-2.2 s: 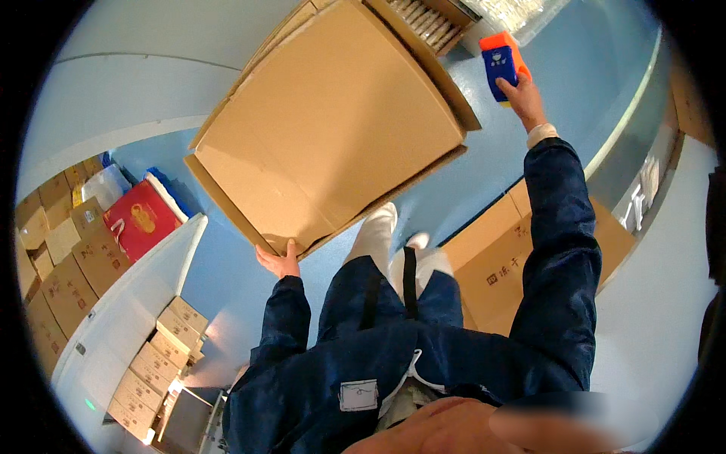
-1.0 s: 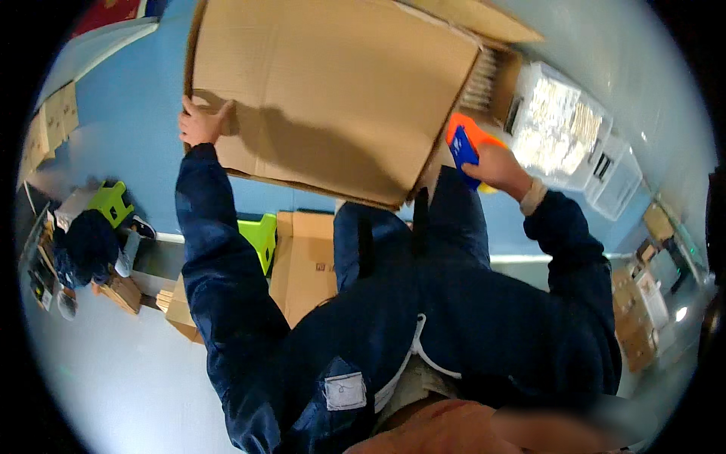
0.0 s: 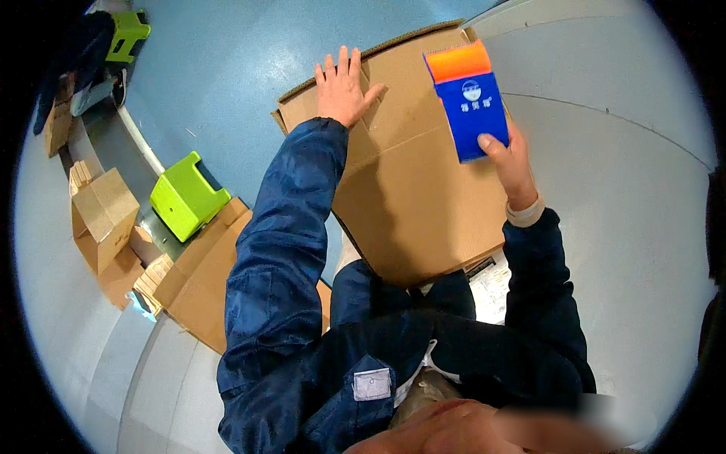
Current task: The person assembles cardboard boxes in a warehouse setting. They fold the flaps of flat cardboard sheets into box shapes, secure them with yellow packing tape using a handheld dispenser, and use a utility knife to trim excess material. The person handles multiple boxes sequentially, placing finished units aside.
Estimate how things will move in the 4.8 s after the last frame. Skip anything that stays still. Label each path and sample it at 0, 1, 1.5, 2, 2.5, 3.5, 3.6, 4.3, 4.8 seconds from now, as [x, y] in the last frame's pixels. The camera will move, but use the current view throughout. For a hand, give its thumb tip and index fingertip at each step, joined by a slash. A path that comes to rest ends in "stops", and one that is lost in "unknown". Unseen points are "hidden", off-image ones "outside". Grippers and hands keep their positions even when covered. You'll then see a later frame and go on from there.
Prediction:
orange and blue tape dispenser with yellow tape: [467, 100] [436, 153] stops
left hand: [379, 84]/[354, 50] [380, 89]/[362, 58] [383, 81]/[362, 50] [350, 71]/[330, 46] [321, 114]/[304, 87] [354, 344]/[351, 328] [353, 343]/[350, 328] [231, 391]/[236, 381] [211, 372]/[211, 356]
right hand: [481, 136]/[474, 113] [420, 183]/[434, 161] [416, 177]/[430, 159] [460, 280]/[461, 266] [443, 401]/[442, 390] [437, 422]/[436, 413] [432, 422]/[431, 413] [323, 408]/[315, 396] [287, 414]/[278, 401]

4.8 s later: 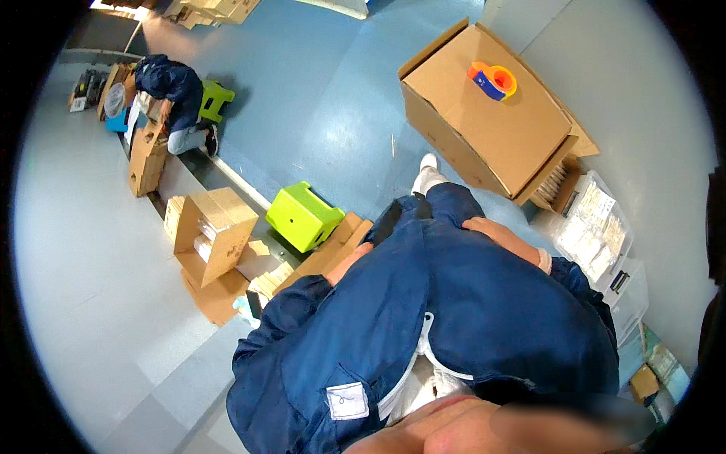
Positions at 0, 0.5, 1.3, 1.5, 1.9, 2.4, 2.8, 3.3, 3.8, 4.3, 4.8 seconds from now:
dark utility knife with orange end: hidden hidden hidden hidden [198, 224] [198, 224] [198, 224] [214, 218] [207, 175] [240, 149] [406, 93]
left hand: [377, 264]/[377, 252] [382, 197]/[382, 202] [351, 222]/[352, 214] [322, 193]/[328, 189] [282, 174]/[289, 175] [230, 182]/[238, 183] [226, 168]/[236, 166] [207, 132]/[215, 127] [208, 89]/[216, 87] [301, 41]/[308, 47] [410, 50]/[413, 47]
right hand: [476, 244]/[465, 228] [452, 163]/[441, 155] [370, 156]/[365, 156] [330, 131]/[329, 129] [240, 109]/[241, 112] [184, 162]/[187, 165] [198, 204]/[199, 210] [221, 211]/[221, 213] [215, 168]/[214, 165] [241, 142]/[241, 147] [382, 98]/[399, 103]

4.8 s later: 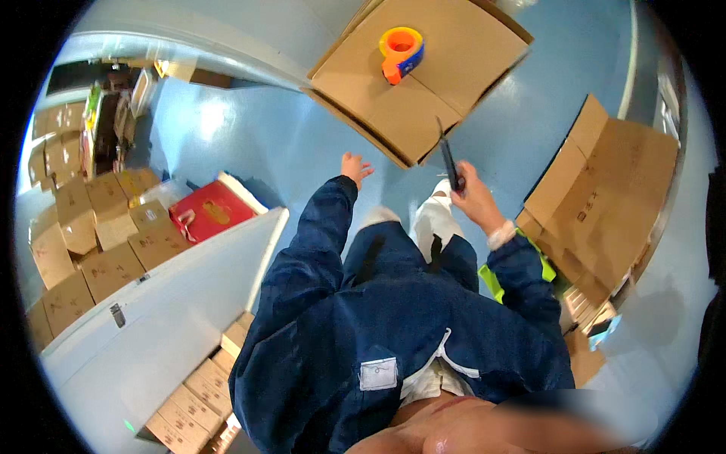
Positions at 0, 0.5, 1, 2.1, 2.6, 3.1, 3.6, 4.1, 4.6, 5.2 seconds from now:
dark utility knife with orange end: [448, 161] [406, 106] [388, 105] [330, 80] [334, 83] [343, 90] [363, 108] [397, 137] [423, 166] [413, 53]
left hand: [360, 155]/[350, 153] [367, 122]/[362, 120] [324, 96]/[330, 100] [324, 93]/[330, 98] [324, 94]/[329, 99] [324, 92]/[328, 99] [324, 93]/[330, 97] [325, 90]/[329, 96] [321, 92]/[324, 98] [319, 94]/[317, 95]
right hand: [454, 193]/[459, 171] [422, 124]/[423, 110] [389, 110]/[394, 107] [336, 82]/[346, 85] [338, 86]/[349, 89] [348, 94]/[359, 96] [369, 109]/[380, 111] [402, 137]/[412, 137] [434, 162]/[439, 160] [430, 60]/[423, 52]

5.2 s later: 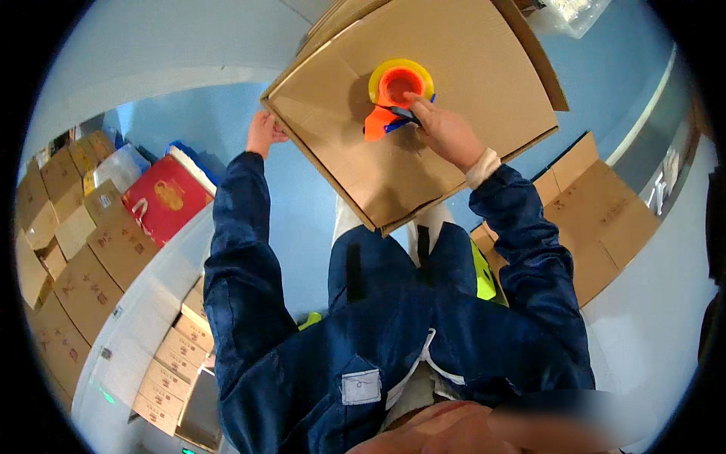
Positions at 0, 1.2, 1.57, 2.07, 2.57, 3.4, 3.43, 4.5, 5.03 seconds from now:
orange and blue tape dispenser with yellow tape: [398, 96] [505, 107] stops
dark utility knife with orange end: [403, 113] [446, 17] [439, 5] [439, 7] [442, 9] [434, 1] [434, 1] [362, 46] [359, 59]
left hand: [275, 116]/[273, 113] [287, 111]/[284, 89] [292, 112]/[285, 87] [293, 107]/[288, 81] [385, 31]/[384, 4] [407, 12]/outside [406, 11]/outside [408, 6]/outside outside
right hand: [423, 127]/[417, 113] [448, 7]/[441, 14] outside/[433, 6] [439, 0]/[435, 8] [446, 2]/[439, 10] [430, 3]/[430, 10] [427, 5]/[424, 13] [359, 54]/[364, 62] [352, 68]/[355, 75]

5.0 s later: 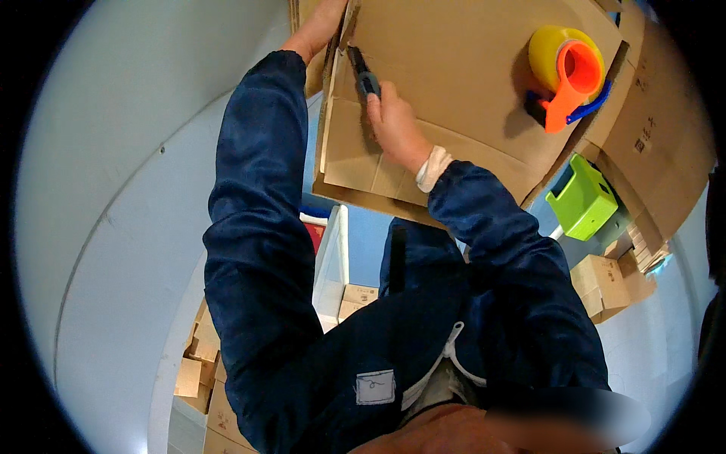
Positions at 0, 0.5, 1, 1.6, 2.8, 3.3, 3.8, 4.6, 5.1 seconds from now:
dark utility knife with orange end: [366, 82] [382, 92] [379, 92] [373, 42] [353, 74] [348, 112] [340, 158] [463, 215] [601, 115]
thin cardboard offcut strip: [345, 25] [335, 35] [332, 260] hidden hidden hidden hidden hidden hidden
left hand: outside [343, 46]/[337, 42] [317, 259]/[313, 248] [328, 98]/[321, 78] [328, 99]/[322, 77] [326, 84]/[326, 74] [327, 82]/[324, 82] [359, 153]/[337, 132] [547, 224]/[552, 218]
right hand: [369, 98]/[376, 99] [385, 100]/[386, 103] [382, 99]/[382, 104] [372, 42]/[371, 48] [356, 85]/[365, 88] [351, 128]/[361, 127] [346, 172]/[355, 171] [468, 233]/[473, 217] [605, 124]/[604, 105]

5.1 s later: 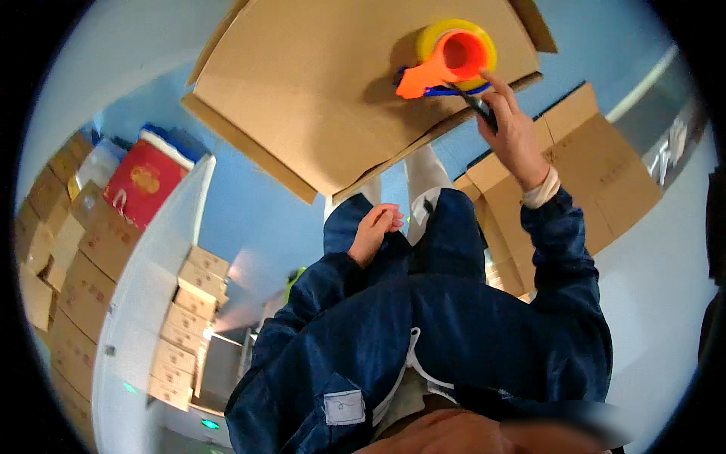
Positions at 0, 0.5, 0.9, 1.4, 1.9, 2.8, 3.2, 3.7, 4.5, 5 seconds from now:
orange and blue tape dispenser with yellow tape: [449, 61] [410, 2] outside stops
dark utility knife with orange end: [479, 107] [430, 10] [349, 153] [342, 170] [337, 179] [367, 156] [399, 138] [446, 110] [507, 76] [502, 66]
left hand: [390, 211]/[398, 210] [394, 177]/[403, 172] [388, 164]/[389, 154] [383, 152]/[388, 144] [384, 153]/[388, 144] [383, 156]/[389, 149] [381, 158]/[389, 152] [380, 158]/[385, 155] [428, 129]/[426, 127] [470, 91]/[467, 92]
right hand: [481, 118]/[485, 97] [434, 24]/[433, 1] [355, 160]/[353, 149] [351, 168]/[352, 157] [343, 173]/[345, 162] [376, 149]/[377, 140] [412, 132]/[412, 121] [463, 101]/[458, 92] [520, 73]/[513, 63] [516, 63]/[513, 50]

